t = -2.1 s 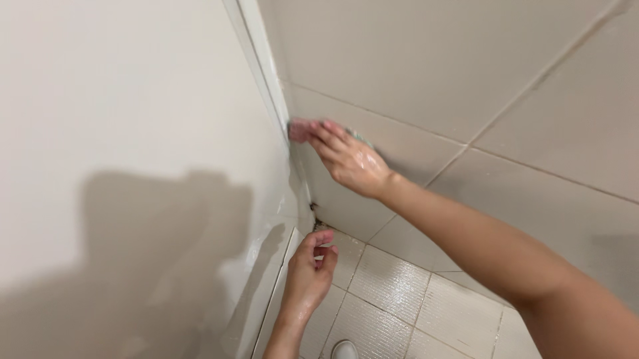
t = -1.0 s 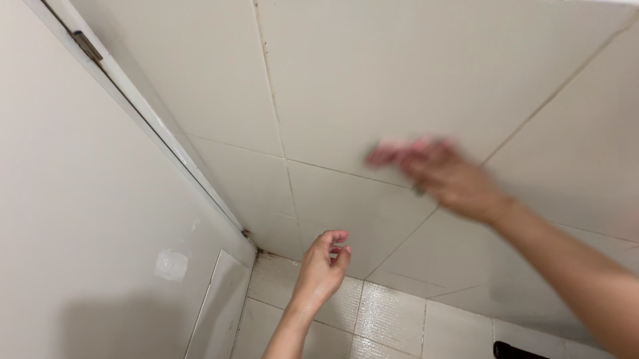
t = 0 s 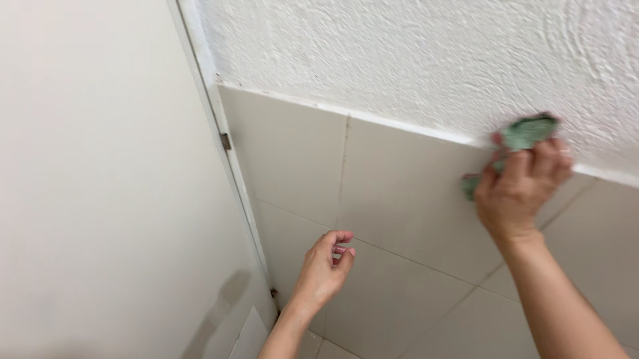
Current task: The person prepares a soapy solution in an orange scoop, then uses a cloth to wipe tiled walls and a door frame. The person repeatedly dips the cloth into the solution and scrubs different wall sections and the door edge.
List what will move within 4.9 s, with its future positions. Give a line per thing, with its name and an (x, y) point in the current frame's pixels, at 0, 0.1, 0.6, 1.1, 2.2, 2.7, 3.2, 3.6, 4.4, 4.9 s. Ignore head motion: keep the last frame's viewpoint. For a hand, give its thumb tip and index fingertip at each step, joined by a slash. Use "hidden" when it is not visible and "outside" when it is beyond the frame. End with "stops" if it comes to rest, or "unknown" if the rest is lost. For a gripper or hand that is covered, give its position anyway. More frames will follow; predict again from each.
pink and green cloth: (519, 143) (458, 136) (300, 78) (457, 153) (609, 287) (599, 328) (492, 239) (487, 258) (382, 238) (432, 139)
left hand: (351, 249)/(349, 235) (344, 247)/(342, 233) (324, 245)/(324, 233) (346, 245)/(346, 232) (427, 274)/(428, 260) (431, 288)/(431, 275) (402, 302)/(402, 288) (356, 310)/(355, 298) (328, 310)/(329, 298) (353, 292)/(355, 280)
right hand: (504, 170)/(500, 155) (444, 158)/(442, 136) (298, 118)/(280, 92) (441, 178)/(450, 163) (584, 283)/outside (616, 324)/outside (479, 271)/(474, 243) (497, 274)/(472, 258) (396, 263)/(380, 240) (419, 181)/(405, 151)

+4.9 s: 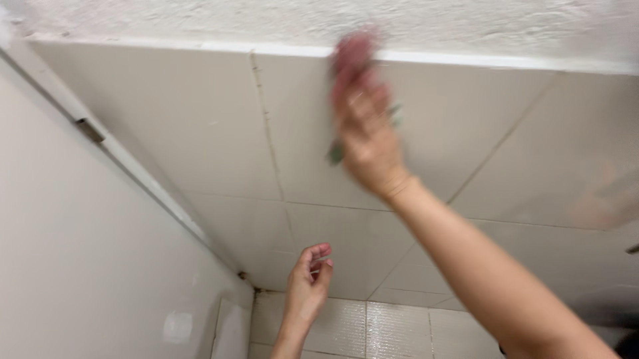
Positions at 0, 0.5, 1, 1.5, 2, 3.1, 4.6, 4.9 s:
pink and green cloth: (357, 75) (479, 164) (564, 259) (557, 260) outside (623, 204) outside outside
left hand: (328, 261)/(327, 248) (389, 254)/(387, 240) (554, 237)/(549, 234) (519, 242)/(521, 241) (587, 242)/(584, 220) (610, 240)/(589, 208) outside outside
right hand: (358, 126)/(333, 98) (479, 192)/(475, 164) (574, 256)/(576, 251) outside/(636, 268) outside outside outside outside

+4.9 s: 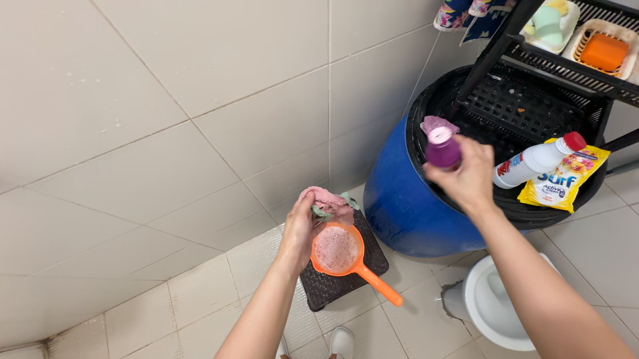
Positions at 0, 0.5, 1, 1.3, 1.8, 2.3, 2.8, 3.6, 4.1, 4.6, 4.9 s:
pink and green cloth: (327, 205) (301, 218) (300, 225) (306, 217) (319, 210) (341, 204) (335, 189) outside outside outside outside
purple bottle: (443, 152) (342, 211) (317, 199) (327, 201) (459, 165) (481, 162) (486, 141) hidden hidden hidden hidden
left hand: (309, 194)/(323, 192) (281, 206)/(301, 206) (270, 207)/(300, 203) (276, 200)/(306, 197) (289, 190)/(319, 192) (313, 184)/(336, 191) (302, 154)/(333, 164) (89, 198)/(108, 190) (3, 206)/(47, 192) outside/(38, 203) (22, 205)/(58, 188)
right hand: (429, 168)/(451, 139) (369, 215)/(348, 185) (352, 197)/(326, 174) (349, 213)/(341, 181) (443, 169)/(477, 159) (454, 173)/(492, 165) (385, 173)/(335, 189) outside outside outside outside

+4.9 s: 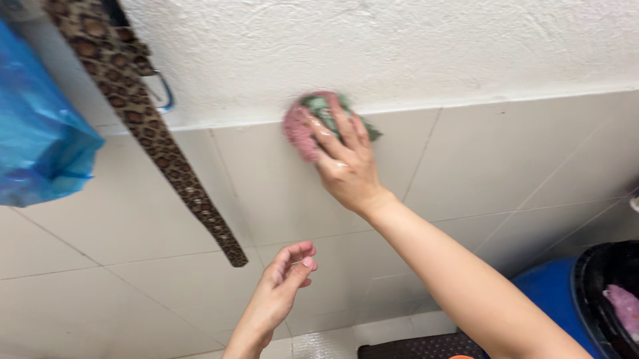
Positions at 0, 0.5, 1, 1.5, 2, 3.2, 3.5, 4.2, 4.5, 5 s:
pink and green cloth: (321, 122) (597, 100) outside (577, 99) outside (484, 184) (399, 155) (327, 250) (265, 142) (356, 160)
left hand: (308, 259)/(311, 246) (409, 258)/(400, 245) (473, 261)/(458, 249) (486, 256)/(466, 245) (512, 266)/(490, 255) (408, 266)/(396, 254) (377, 279)/(369, 267) (300, 313)/(300, 301) (283, 311)/(284, 300) (284, 293)/(282, 286)
right hand: (325, 150)/(312, 137) (570, 128)/(576, 99) (621, 106)/(638, 81) (541, 127)/(564, 100) (596, 169)/outside (488, 199)/(467, 193) (406, 183)/(391, 178) (345, 261)/(323, 259) (275, 176)/(242, 170) (361, 191)/(344, 179)

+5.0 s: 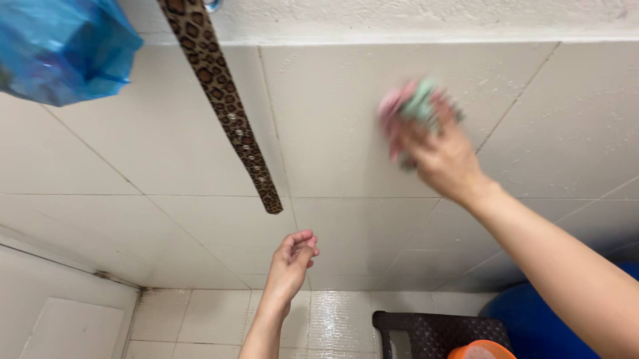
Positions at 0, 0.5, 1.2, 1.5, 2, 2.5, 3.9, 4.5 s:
pink and green cloth: (414, 112) (472, 160) outside (565, 188) (625, 198) outside (386, 186) (325, 180)
left hand: (313, 240)/(312, 234) (361, 239)/(357, 232) (425, 240)/(417, 233) (447, 240)/(436, 233) (471, 244)/(463, 236) (454, 247)/(444, 242) (338, 251)/(335, 240) (270, 237)/(272, 231)
right hand: (413, 150)/(396, 132) (469, 183)/(457, 173) (593, 194)/outside (521, 209)/(557, 184) (591, 205)/(632, 179) (622, 188)/outside (404, 207)/(379, 197) (350, 187)/(319, 186)

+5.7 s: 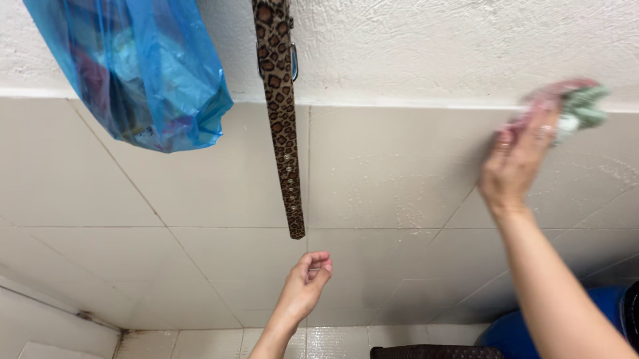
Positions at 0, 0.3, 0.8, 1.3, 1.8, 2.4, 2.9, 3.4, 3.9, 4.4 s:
pink and green cloth: (561, 110) (332, 88) (471, 113) outside outside outside outside (589, 243) (487, 315) (416, 351)
left hand: (329, 266)/(328, 256) (347, 262)/(343, 248) (417, 225)/(408, 209) (474, 234)/(462, 216) (549, 238)/(528, 214) (527, 244)/(507, 224) (526, 258)/(504, 238) (508, 292)/(491, 273) (469, 305)/(476, 305) (418, 341)/(401, 324)
right hand: (503, 130)/(533, 100) (338, 136)/(314, 113) (476, 125)/(484, 113) outside (622, 115)/outside outside outside (589, 247)/(601, 228) (492, 353)/(484, 336) outside

